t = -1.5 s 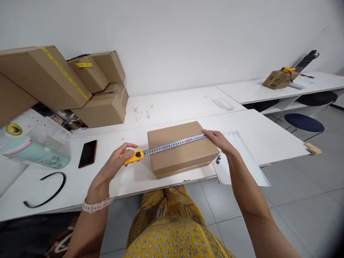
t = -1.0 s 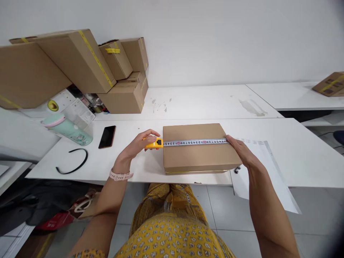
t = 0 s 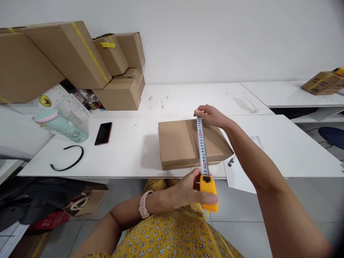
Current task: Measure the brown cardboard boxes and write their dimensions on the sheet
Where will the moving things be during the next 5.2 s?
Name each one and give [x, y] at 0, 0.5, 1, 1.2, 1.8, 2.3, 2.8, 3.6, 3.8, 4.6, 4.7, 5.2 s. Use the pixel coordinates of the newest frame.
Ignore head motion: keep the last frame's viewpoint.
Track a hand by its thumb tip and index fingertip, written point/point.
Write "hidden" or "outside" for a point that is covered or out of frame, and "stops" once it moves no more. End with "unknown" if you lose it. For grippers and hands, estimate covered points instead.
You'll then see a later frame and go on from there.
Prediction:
yellow tape measure: [209, 192] [219, 194] [217, 194] [217, 194] [146, 183] [141, 152] [180, 198] [181, 198] [179, 197] [160, 196] [163, 197] [171, 202]
brown cardboard box with yellow tape: [192, 143] [192, 143] [192, 143] [192, 143] [192, 143] [187, 144] [186, 141] [186, 135] [186, 135] [182, 150] [182, 148] [184, 145]
left hand: [219, 203]/[211, 181] [234, 198]/[217, 183] [232, 198]/[215, 183] [233, 199]/[215, 182] [153, 193]/[152, 167] [143, 160]/[142, 141] [184, 218]/[189, 188] [183, 216]/[188, 188] [181, 216]/[187, 188] [161, 223]/[168, 181] [165, 221]/[171, 183] [172, 219]/[179, 186]
right hand: [194, 112]/[199, 119] [202, 122]/[197, 126] [210, 127]/[201, 130] [207, 126]/[200, 129] [240, 144]/[230, 137] [217, 123]/[216, 127] [208, 122]/[207, 123] [202, 123]/[190, 113] [202, 123]/[190, 114] [187, 154]/[191, 138] [187, 164]/[187, 149] [243, 168]/[230, 164]

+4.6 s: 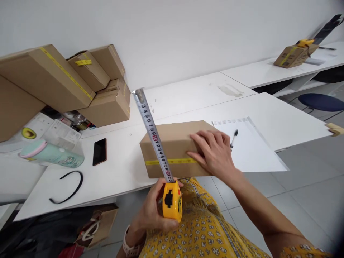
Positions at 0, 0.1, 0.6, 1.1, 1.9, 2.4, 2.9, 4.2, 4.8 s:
yellow tape measure: [172, 201] [175, 201] [184, 204] [142, 192] [123, 168] [119, 170] stops
brown cardboard box with yellow tape: [182, 149] [181, 147] [183, 141] stops
white sheet of paper: [248, 145] [248, 145] [248, 145] [248, 145] [248, 145] [244, 139] hidden [196, 159] [190, 146]
black and clear pen: [234, 140] [234, 140] [234, 140] [234, 140] [270, 134] [273, 135] hidden [202, 114] [197, 111]
left hand: [179, 229]/[176, 183] [183, 225]/[179, 185] [189, 221]/[188, 186] [153, 199]/[124, 169] [128, 166]/[118, 161] [161, 158]/[153, 142] [166, 156]/[155, 138] [204, 173]/[193, 146] [198, 171]/[196, 141]
right hand: [188, 152]/[187, 135] [190, 161]/[186, 146] [243, 151]/[230, 150] [237, 143]/[237, 147] [258, 140]/[257, 135] [267, 138]/[272, 136] unknown

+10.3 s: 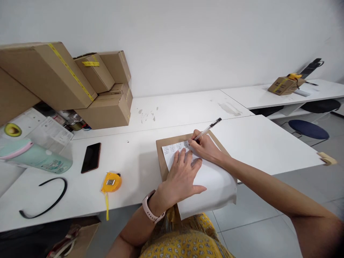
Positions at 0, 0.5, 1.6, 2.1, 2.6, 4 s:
yellow tape measure: [111, 182] [111, 182] [111, 182] [111, 182] [111, 182] [174, 195]
white sheet of paper: hidden [201, 176] [201, 176] [201, 174] hidden [253, 175]
black and clear pen: [206, 130] [206, 130] [206, 130] [264, 146] hidden [239, 170]
right hand: [190, 141]/[195, 143] [191, 141]/[196, 142] [191, 141]/[196, 142] [233, 131]/[231, 133] unknown

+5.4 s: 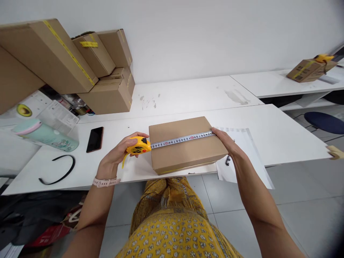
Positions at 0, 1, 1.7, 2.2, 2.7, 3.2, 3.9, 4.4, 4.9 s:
yellow tape measure: [138, 145] [160, 192] [199, 195] [142, 192] [135, 159] [150, 172] [178, 195] [177, 196] [169, 198]
brown cardboard box with yellow tape: [185, 145] [185, 145] [185, 145] [185, 145] [180, 146] [179, 139] [179, 137] [179, 137] [167, 138]
left hand: [139, 141]/[147, 137] [155, 216]/[172, 169] [214, 208]/[202, 185] [152, 217]/[148, 174] [136, 171]/[134, 148] unknown
right hand: [211, 127]/[207, 136] [207, 110]/[210, 121] [176, 122]/[189, 125] [235, 117]/[218, 120] [207, 132]/[210, 125] [199, 120]/[194, 119] [196, 122]/[180, 115] [195, 120]/[182, 113] [185, 156]/[181, 144]

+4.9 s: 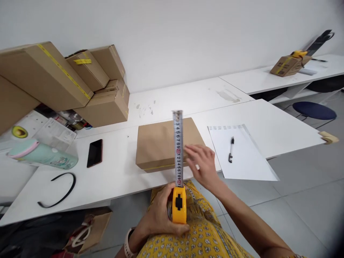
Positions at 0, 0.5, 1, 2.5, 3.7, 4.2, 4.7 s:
yellow tape measure: [179, 205] [186, 200] [144, 185] [117, 173] stops
white sheet of paper: [240, 153] [240, 153] [240, 153] [248, 130] [193, 160] [188, 151] [188, 150]
black and clear pen: [231, 150] [231, 150] [231, 150] [322, 170] [207, 120] [203, 123] [202, 114]
left hand: [188, 231]/[183, 187] [188, 221]/[182, 176] [153, 192]/[126, 168] [153, 156]/[145, 140] [196, 178]/[200, 146] [188, 168]/[195, 142] [190, 168]/[194, 142]
right hand: [189, 159]/[184, 147] [228, 160]/[221, 156] [234, 144]/[238, 146] [289, 152]/[288, 151] [197, 109]/[190, 117] [181, 123]/[185, 125] [182, 123]/[189, 126]

